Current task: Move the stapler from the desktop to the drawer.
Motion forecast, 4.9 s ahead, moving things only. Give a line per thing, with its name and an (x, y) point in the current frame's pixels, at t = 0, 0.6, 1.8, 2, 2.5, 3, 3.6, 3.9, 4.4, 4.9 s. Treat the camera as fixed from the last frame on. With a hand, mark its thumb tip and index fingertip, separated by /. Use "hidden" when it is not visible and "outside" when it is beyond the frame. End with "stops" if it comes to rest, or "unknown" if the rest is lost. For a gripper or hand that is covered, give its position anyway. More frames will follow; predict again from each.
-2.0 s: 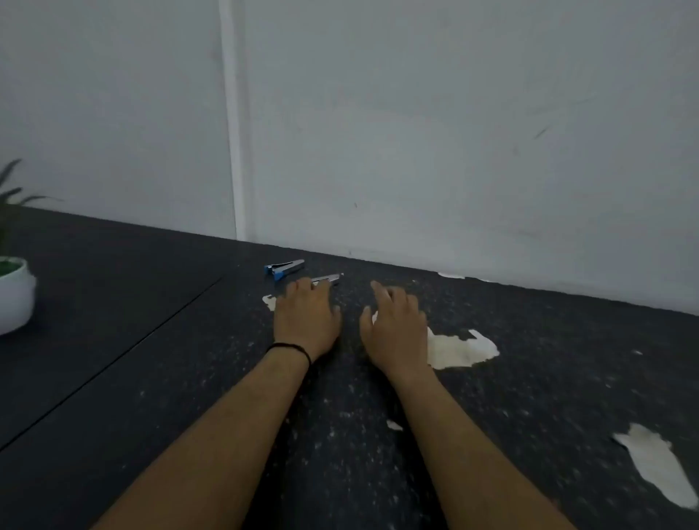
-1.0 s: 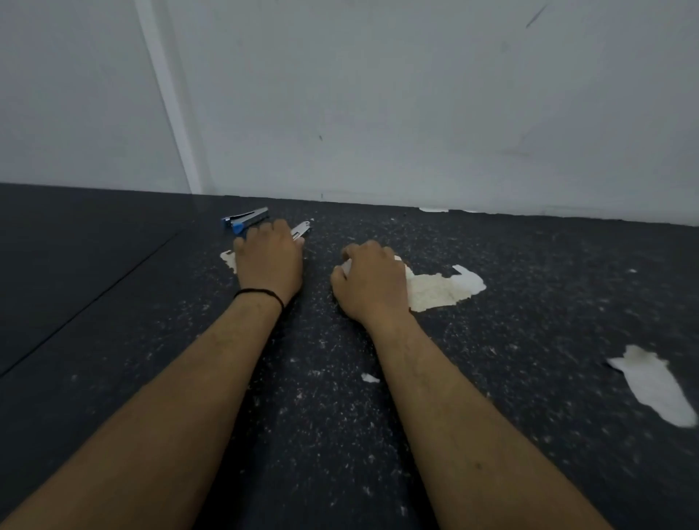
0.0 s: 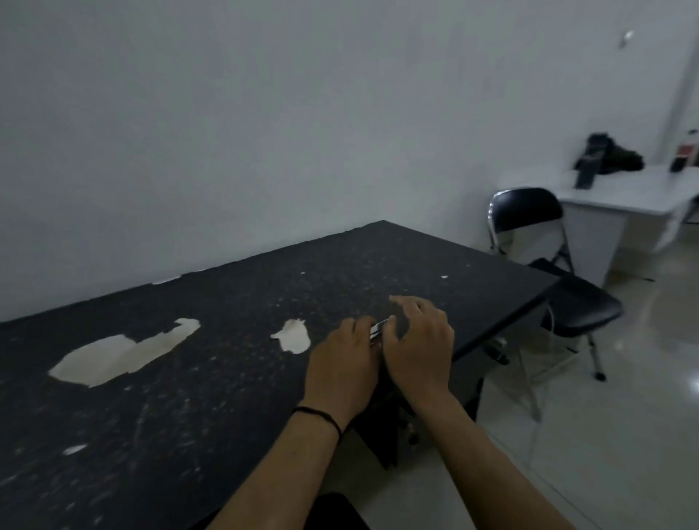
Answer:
silver-white stapler: (378, 328) (477, 329) (474, 331) (477, 337) (512, 359) (528, 357) (493, 375) stops
black desk drawer: (497, 348) (497, 348) (517, 366) stops
left hand: (379, 337)/(374, 319) (475, 330)/(473, 318) (473, 336)/(473, 319) (480, 342)/(484, 326) (506, 353)/(510, 348) (532, 349)/(532, 338) (493, 352)/(489, 348) (492, 355)/(496, 348) (469, 323)/(467, 300) (242, 316)/(229, 296)
right hand: (394, 320)/(392, 300) (506, 331)/(512, 321) (542, 388)/(545, 378) (547, 369)/(561, 354) (541, 365)/(552, 354) (542, 366)/(553, 353) (541, 365)/(553, 354) (542, 366)/(552, 354) (510, 324)/(513, 309) (265, 297)/(270, 279)

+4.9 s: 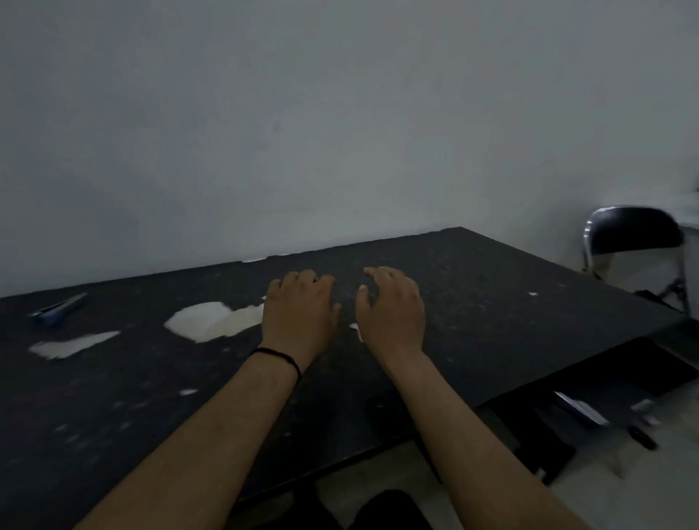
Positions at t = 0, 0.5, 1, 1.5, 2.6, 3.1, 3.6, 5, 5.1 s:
blue stapler: (59, 309) (59, 309) (59, 309) (73, 305) (406, 324) (569, 365) (581, 405) hidden hidden
black desk drawer: (617, 404) (617, 404) (617, 404) (617, 404) (617, 404) (617, 404) (617, 404) (604, 400) (597, 392)
left hand: (329, 303)/(318, 283) (122, 323)/(107, 310) (79, 310)/(56, 298) (59, 325)/(65, 319) (401, 324)/(407, 313) (532, 361)/(519, 329) (529, 361)/(516, 333) (580, 425)/(547, 344) (568, 418)/(547, 343)
right hand: (353, 288)/(358, 272) (157, 300)/(166, 282) (126, 309)/(140, 289) (131, 312)/(141, 294) (407, 329)/(411, 321) (577, 377)/(577, 373) (582, 404)/(589, 405) (614, 417)/(634, 402) (601, 404)/(623, 389)

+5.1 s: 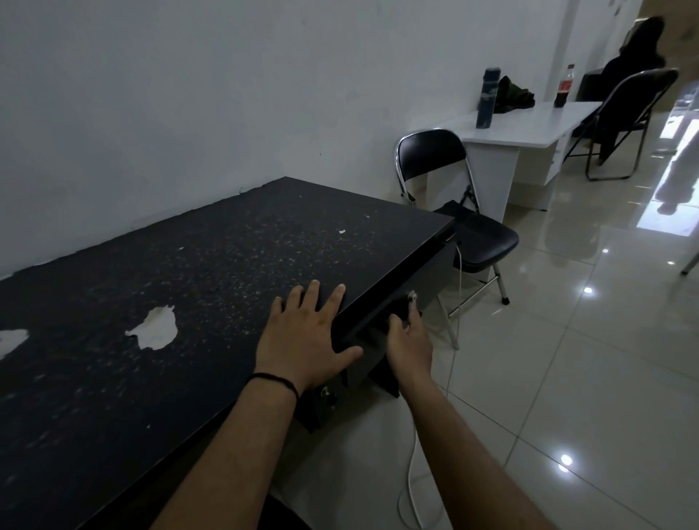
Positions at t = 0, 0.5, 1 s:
black desk drawer: (398, 306) (381, 294) (377, 295)
left hand: (363, 344)/(341, 279) (331, 333)/(340, 275) (347, 348)/(342, 276)
right hand: (396, 318)/(413, 297) (375, 312)/(389, 285) (367, 313)/(381, 282)

